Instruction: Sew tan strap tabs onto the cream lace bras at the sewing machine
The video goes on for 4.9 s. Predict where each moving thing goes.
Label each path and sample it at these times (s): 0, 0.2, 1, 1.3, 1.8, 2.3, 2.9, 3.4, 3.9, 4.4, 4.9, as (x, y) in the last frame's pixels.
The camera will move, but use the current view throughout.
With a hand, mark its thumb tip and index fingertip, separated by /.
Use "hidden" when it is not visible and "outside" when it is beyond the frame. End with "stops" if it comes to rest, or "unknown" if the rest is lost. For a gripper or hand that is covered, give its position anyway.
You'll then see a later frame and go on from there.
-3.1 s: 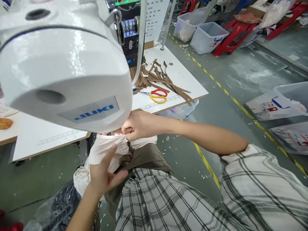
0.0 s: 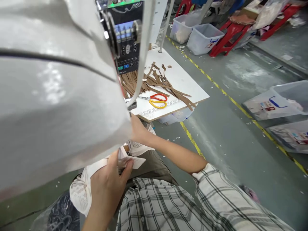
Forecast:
cream lace bra with tan strap: (120, 159) (121, 155) (117, 159) (134, 169) (148, 181) (134, 168) (130, 171) (129, 164) (119, 170) (122, 170) (115, 173)
scissors with red and yellow handles: (154, 100) (154, 100) (154, 100) (154, 100) (154, 100) (154, 100) (154, 100) (152, 99) (162, 142) (144, 171) (144, 181)
left hand: (127, 160)/(116, 145) (128, 159)/(116, 144) (128, 164)/(103, 148) (154, 186)/(135, 169) (141, 190)/(144, 175) (134, 170)/(135, 177) (130, 170)/(133, 179) (125, 167)/(126, 174) (117, 168)/(119, 173) (122, 170)/(124, 175) (115, 171)/(118, 177)

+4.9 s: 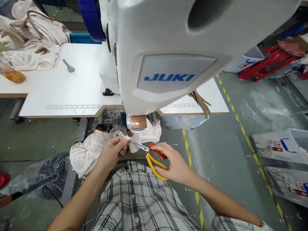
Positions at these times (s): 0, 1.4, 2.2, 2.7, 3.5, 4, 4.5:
cream lace bra with tan strap: (127, 140) (135, 142) (133, 130) (132, 125) (133, 126) (136, 126) (138, 127)
scissors with red and yellow handles: (151, 155) (188, 87) stops
left hand: (128, 138)/(128, 144) (138, 144)/(137, 152) (148, 152)/(137, 125) (141, 138)/(138, 120) (141, 134)/(137, 118) (142, 135)/(137, 117) (142, 138)/(139, 119)
right hand: (155, 166)/(150, 149) (144, 144)/(141, 146) (147, 120)/(148, 120) (146, 104)/(144, 104) (143, 102)/(143, 104) (145, 101)/(143, 100) (155, 103)/(152, 104)

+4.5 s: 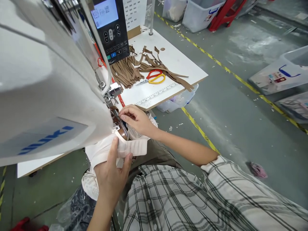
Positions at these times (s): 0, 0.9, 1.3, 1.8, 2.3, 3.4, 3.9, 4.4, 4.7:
cream lace bra with tan strap: (116, 148) (117, 150) (129, 158) (146, 151) (136, 156) (140, 152) (149, 130) (138, 134) (138, 141)
left hand: (128, 154)/(115, 139) (128, 154)/(98, 141) (154, 168)/(130, 152) (130, 169)/(129, 158) (136, 170)/(139, 175) (145, 167)/(128, 153) (121, 146)/(123, 137) (104, 170)/(101, 166) (87, 198)/(90, 207)
right hand: (122, 116)/(121, 118) (127, 125)/(125, 124) (137, 146)/(135, 144) (142, 151)/(142, 153) (146, 162)/(146, 164) (142, 149)/(142, 151) (202, 107)/(201, 111) (138, 136)/(136, 124) (140, 133)/(138, 125)

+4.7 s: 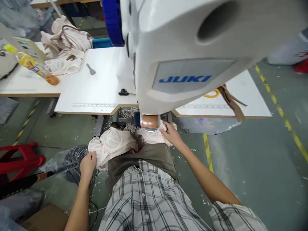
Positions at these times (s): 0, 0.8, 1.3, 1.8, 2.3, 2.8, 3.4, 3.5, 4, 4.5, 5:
cream lace bra with tan strap: (155, 135) (165, 127) stops
cream lace bra with tan strap: (111, 145) (224, 187) (169, 156) (177, 147) (173, 152) (168, 153) (170, 156) (174, 155) (170, 161) (167, 161) (168, 157)
left hand: (94, 152)/(93, 160) (188, 158)/(184, 162) (141, 150)/(139, 153) (135, 131)/(134, 128) (169, 155)/(170, 144) (162, 149)/(165, 147) (162, 147)/(160, 153) (159, 147)/(161, 148) (156, 152)/(159, 153) (154, 149)/(153, 153) (157, 146)/(158, 148)
right hand: (161, 129)/(162, 122) (223, 178)/(197, 167) (231, 128)/(230, 132) (224, 127)/(221, 126) (171, 152)/(172, 147) (167, 151)/(168, 148) (168, 150)/(167, 153) (173, 144)/(172, 147) (164, 161)/(160, 163) (160, 158)/(159, 162) (163, 155)/(159, 157)

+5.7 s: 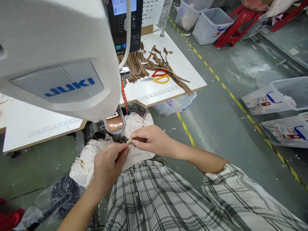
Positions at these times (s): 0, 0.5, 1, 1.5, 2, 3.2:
cream lace bra with tan strap: (134, 154) (134, 154) (133, 152) (122, 140) (114, 139) (125, 129)
left hand: (126, 149)/(129, 146) (127, 148)/(130, 148) (126, 142)/(127, 145) (105, 136)/(114, 127) (102, 134)/(113, 129) (111, 130)/(113, 124)
right hand: (135, 140)/(139, 147) (136, 145)/(132, 149) (131, 141)/(129, 142) (117, 122)/(122, 127) (121, 127)/(115, 122) (121, 114)/(112, 112)

